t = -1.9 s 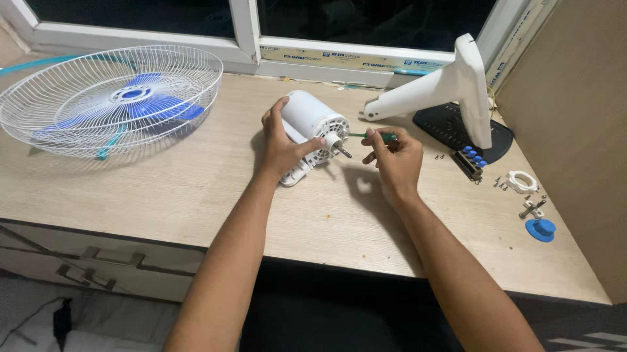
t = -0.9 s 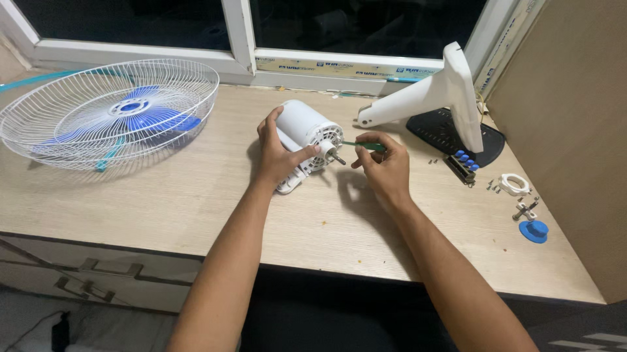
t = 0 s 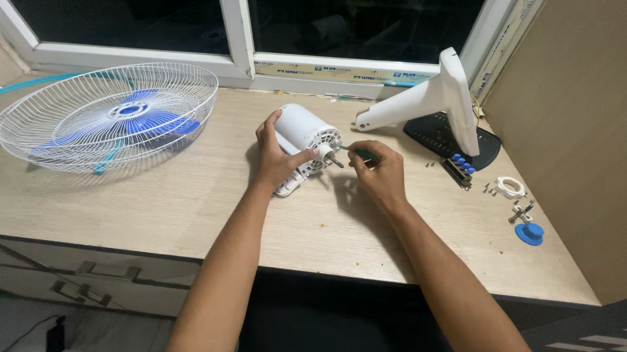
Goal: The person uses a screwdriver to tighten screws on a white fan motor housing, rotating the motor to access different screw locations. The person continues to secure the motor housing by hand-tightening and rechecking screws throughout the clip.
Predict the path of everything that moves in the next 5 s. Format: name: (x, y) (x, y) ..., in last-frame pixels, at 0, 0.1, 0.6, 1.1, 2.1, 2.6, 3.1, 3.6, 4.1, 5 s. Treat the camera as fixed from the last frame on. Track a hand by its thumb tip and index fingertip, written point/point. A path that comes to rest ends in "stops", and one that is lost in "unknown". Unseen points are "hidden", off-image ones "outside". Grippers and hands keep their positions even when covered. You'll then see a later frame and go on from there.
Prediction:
right hand: (352, 154)/(349, 148) (350, 151)/(350, 147) (353, 155)/(349, 147) (346, 154)/(347, 155) (352, 151)/(352, 152) (349, 152)/(349, 158) (349, 151)/(350, 157) (350, 159)/(348, 150) (354, 145)/(355, 154) (340, 149)/(341, 154)

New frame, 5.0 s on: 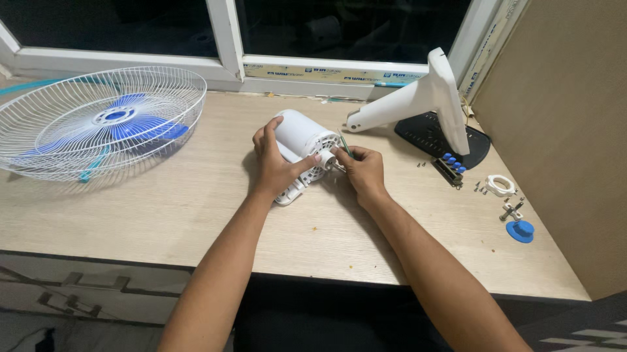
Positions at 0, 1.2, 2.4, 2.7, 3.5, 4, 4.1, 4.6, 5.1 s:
green-handled screwdriver: (348, 149) (384, 136) (389, 149) (438, 148) (445, 143) (529, 167) (529, 168) (479, 161) (431, 154)
small metal screw: (332, 149) (354, 141) hidden hidden hidden hidden hidden hidden (425, 166)
right hand: (333, 150)/(333, 155) (361, 139)/(362, 141) (383, 150)/(389, 143) (424, 158)/(432, 159) (430, 155)/(444, 152) (514, 189)/(526, 179) (509, 190)/(528, 181) (507, 178)/(524, 167) (427, 168)/(436, 161)

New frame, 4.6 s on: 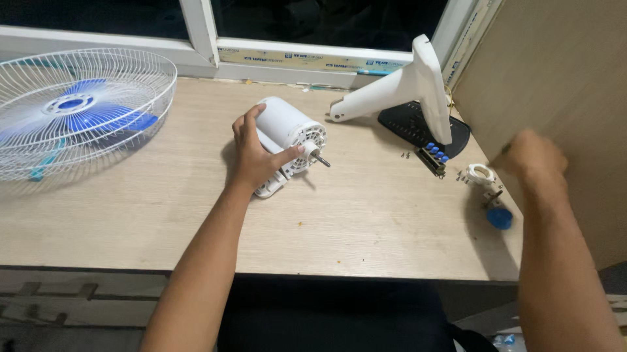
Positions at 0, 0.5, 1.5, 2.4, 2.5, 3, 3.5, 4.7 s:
white fan motor housing: (287, 134) (287, 134) (289, 134) (289, 132) (291, 133) (290, 133) (294, 134) (301, 135)
green-handled screwdriver: (462, 152) (416, 145) (390, 130) (334, 165) (335, 161) (332, 168) (327, 169) (358, 144)
left hand: (303, 151)/(262, 104) (302, 149)/(260, 105) (301, 150)/(262, 107) (301, 151)/(263, 108) (303, 152)/(264, 108) (300, 152)/(264, 105) (298, 164)/(271, 107) (294, 163)/(281, 122)
right hand: (490, 169)/(506, 158) (412, 159)/(421, 152) (379, 123)/(370, 135) (320, 173)/(321, 178) (325, 167)/(319, 170) (319, 175)/(319, 182) (315, 178)/(315, 180) (343, 140)/(336, 131)

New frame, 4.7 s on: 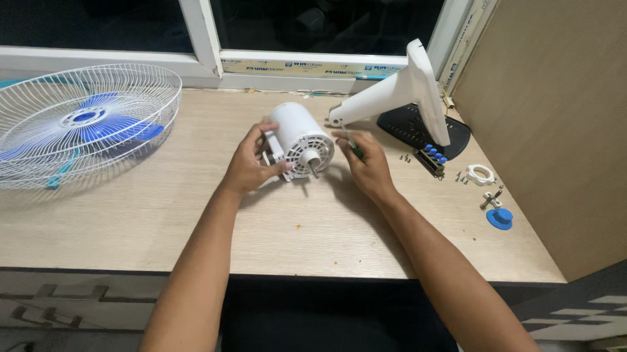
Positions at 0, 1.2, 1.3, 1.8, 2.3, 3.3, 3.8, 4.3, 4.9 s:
white fan motor housing: (298, 140) (311, 144) (312, 143) (308, 142) (309, 144) stops
green-handled screwdriver: (354, 147) (334, 166) (339, 153) (332, 149) (324, 161) (323, 164) (325, 169) (326, 164) (317, 153)
left hand: (291, 167)/(278, 128) (275, 136)/(275, 129) (284, 132)/(280, 128) (311, 173)/(285, 119) (305, 188)/(285, 120) (304, 192)/(286, 115) (305, 192)/(284, 114) (306, 186)/(283, 117) (305, 183)/(284, 119)
right hand: (338, 144)/(332, 135) (318, 174)/(317, 162) (328, 158)/(324, 153) (331, 155)/(328, 146) (327, 164)/(327, 158) (318, 174)/(318, 164) (318, 176)/(317, 169) (322, 169)/(319, 161) (322, 158)/(316, 148)

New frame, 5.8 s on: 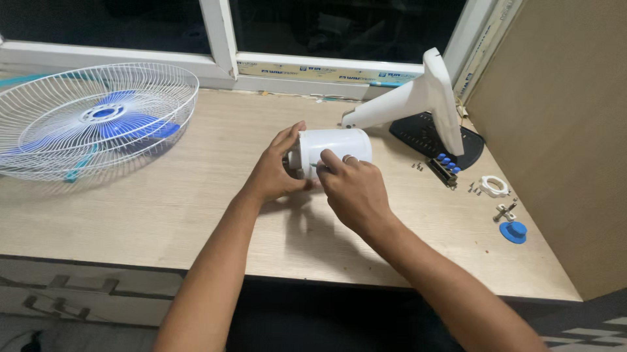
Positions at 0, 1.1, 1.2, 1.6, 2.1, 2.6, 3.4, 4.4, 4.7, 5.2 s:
white fan motor housing: (328, 152) (327, 156) (327, 157) (328, 156) (322, 146) (332, 144) stops
green-handled screwdriver: (321, 165) (339, 163) (340, 161) (345, 152) (368, 152) (364, 153) (357, 157) (356, 153) (351, 151) (359, 150)
left hand: (315, 188)/(306, 122) (315, 186)/(305, 128) (313, 185)/(304, 128) (312, 198)/(301, 124) (325, 176)/(297, 110) (353, 166)/(311, 121) (342, 154)/(309, 120) (329, 174)/(316, 145) stops
right hand: (329, 177)/(326, 173) (341, 169)/(339, 151) (344, 169)/(336, 149) (349, 164)/(339, 144) (362, 157)/(355, 134) (356, 156)/(354, 136) (349, 168)/(352, 161) (349, 163)/(353, 157) (345, 163)/(351, 155) (355, 156)/(360, 156)

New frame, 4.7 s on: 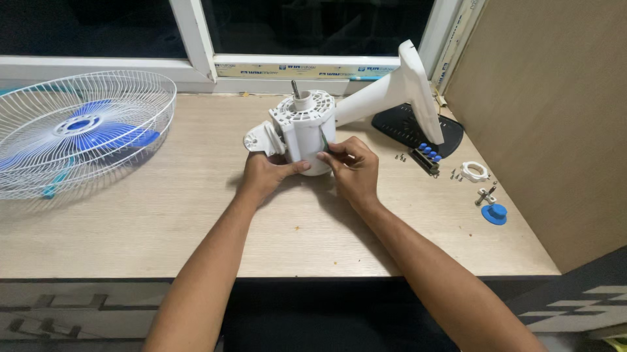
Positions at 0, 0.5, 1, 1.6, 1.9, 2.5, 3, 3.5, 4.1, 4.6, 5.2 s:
green-handled screwdriver: (325, 144) (333, 142) (336, 143) (329, 158) (336, 151) stops
left hand: (307, 168)/(292, 141) (308, 168)/(292, 140) (308, 173)/(293, 146) (314, 172)/(302, 140) (278, 143)/(237, 95) (326, 160)/(291, 121) (325, 153)/(295, 117) (325, 155)/(292, 120) (325, 152)/(295, 102) stops
right hand: (320, 156)/(326, 147) (330, 148)/(335, 148) (332, 151)/(335, 144) (323, 163)/(329, 157) (331, 159)/(337, 156) (332, 159)/(340, 157) (328, 160)/(336, 159) (328, 158)/(336, 159) (333, 157)/(338, 159) (329, 149)/(332, 150) (334, 157)/(338, 159)

